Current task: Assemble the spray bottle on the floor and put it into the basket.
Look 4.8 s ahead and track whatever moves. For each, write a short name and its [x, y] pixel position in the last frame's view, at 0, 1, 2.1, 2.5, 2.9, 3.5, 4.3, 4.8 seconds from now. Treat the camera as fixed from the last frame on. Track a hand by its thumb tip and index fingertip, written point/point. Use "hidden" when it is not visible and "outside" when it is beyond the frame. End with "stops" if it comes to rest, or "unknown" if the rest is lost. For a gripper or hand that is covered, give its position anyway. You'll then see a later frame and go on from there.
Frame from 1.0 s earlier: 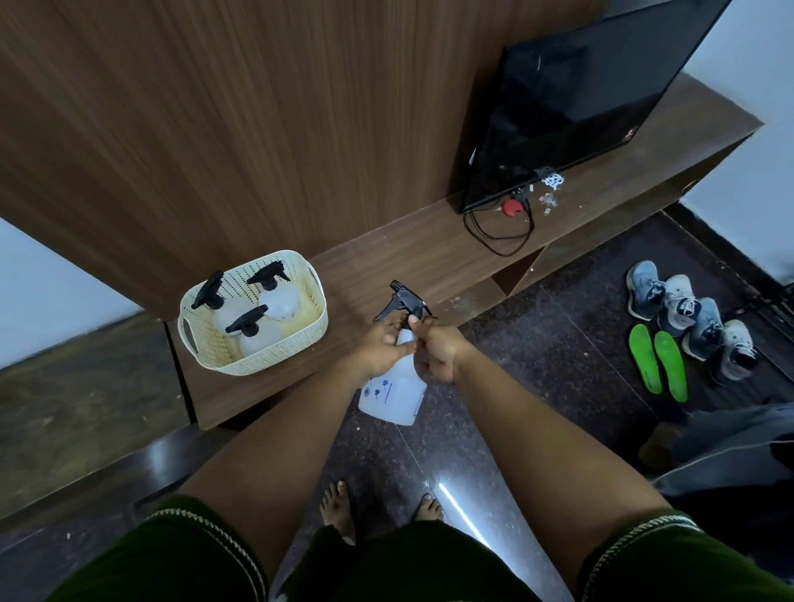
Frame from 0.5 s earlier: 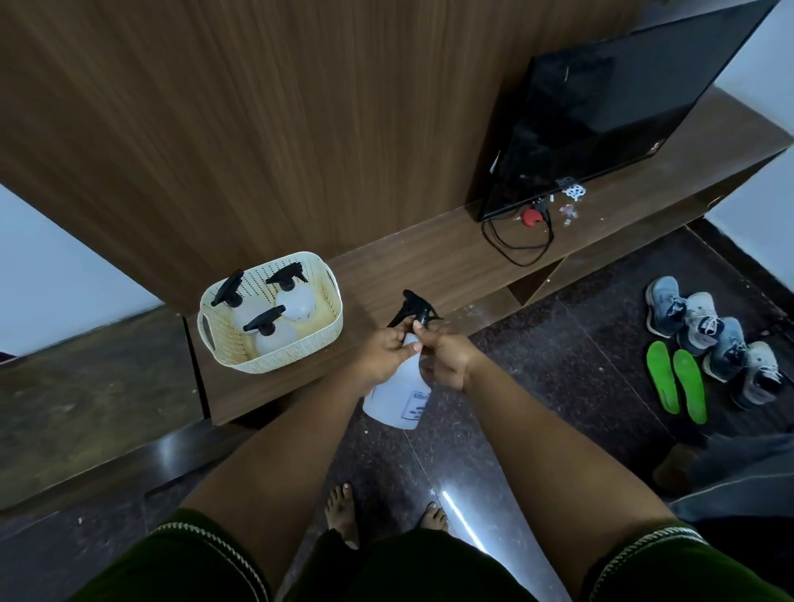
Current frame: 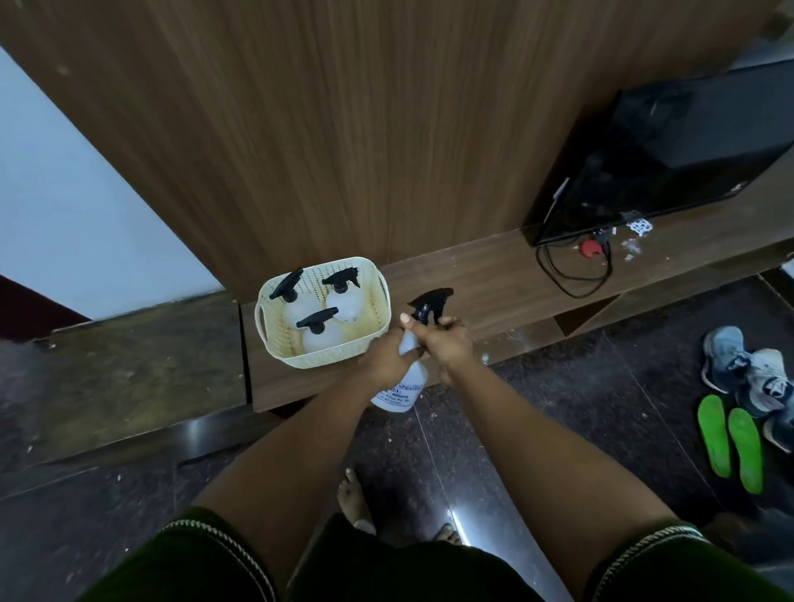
white spray bottle with black trigger: [408, 362] [351, 303] [343, 308] [347, 307] [347, 307] [347, 307] [349, 320] [349, 324]
white spray bottle with black trigger: [321, 334] [321, 326] [311, 319] [310, 324] [310, 324] [310, 324] [319, 327] [312, 329]
white spray bottle with black trigger: [298, 304] [298, 304] [298, 304] [298, 304] [308, 295] [315, 293] [300, 287] [300, 287]
white spray bottle with black trigger: [345, 299] [345, 299] [345, 299] [334, 297] [345, 293] [350, 292] [338, 281] [338, 281]
left hand: [424, 346]/[414, 338] [325, 333]/[325, 313] [322, 316]/[308, 299] [287, 290]/[280, 271] [289, 281]/[297, 281] [301, 284]/[310, 279] [320, 323]/[320, 318] [310, 325]/[308, 313]
right hand: [401, 316]/[434, 322] [365, 287]/[364, 287] [343, 308]/[340, 289] [337, 275]/[334, 251] [356, 262]/[350, 263] [375, 266]/[364, 264] [342, 332]/[346, 309] [345, 321]/[346, 306]

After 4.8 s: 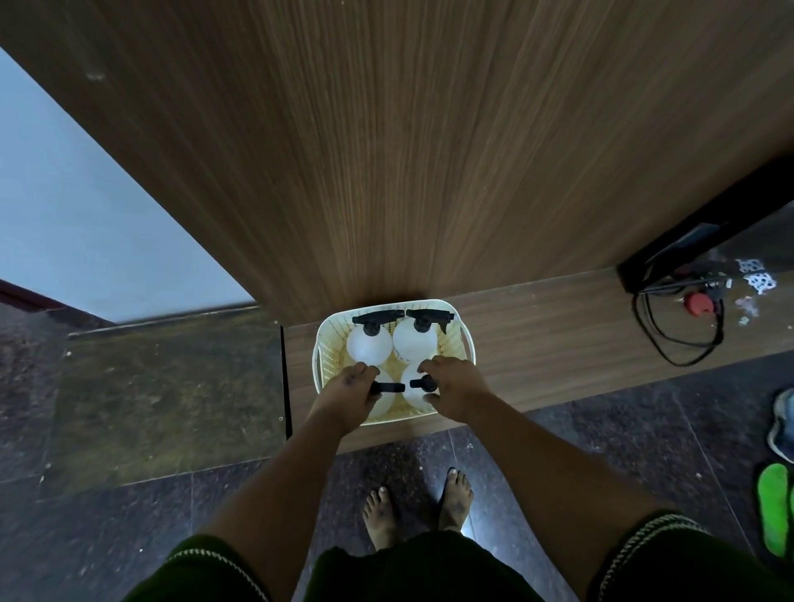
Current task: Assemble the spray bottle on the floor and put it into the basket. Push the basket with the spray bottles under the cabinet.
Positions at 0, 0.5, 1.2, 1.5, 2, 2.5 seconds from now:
white spray bottle with black trigger: [421, 386] [425, 384] [432, 399] [441, 429] [487, 546] [493, 601]
cream plastic basket: [393, 362] [397, 363] [400, 376] [409, 405] [452, 524] [463, 580]
white spray bottle with black trigger: [380, 393] [372, 391] [376, 405] [381, 436] [425, 572] outside
white spray bottle with black trigger: [370, 341] [370, 341] [376, 354] [385, 383] [430, 515] [442, 570]
white spray bottle with black trigger: [416, 338] [416, 338] [423, 351] [436, 381] [485, 508] [490, 564]
left hand: [379, 393]/[375, 372] [340, 358]/[307, 342] [321, 389]/[320, 385] [325, 413]/[321, 410] [357, 550]/[359, 534] [379, 595]/[382, 591]
right hand: [423, 393]/[423, 368] [465, 345]/[471, 332] [473, 363]/[471, 358] [488, 394]/[486, 389] [544, 512]/[539, 498] [541, 568]/[533, 571]

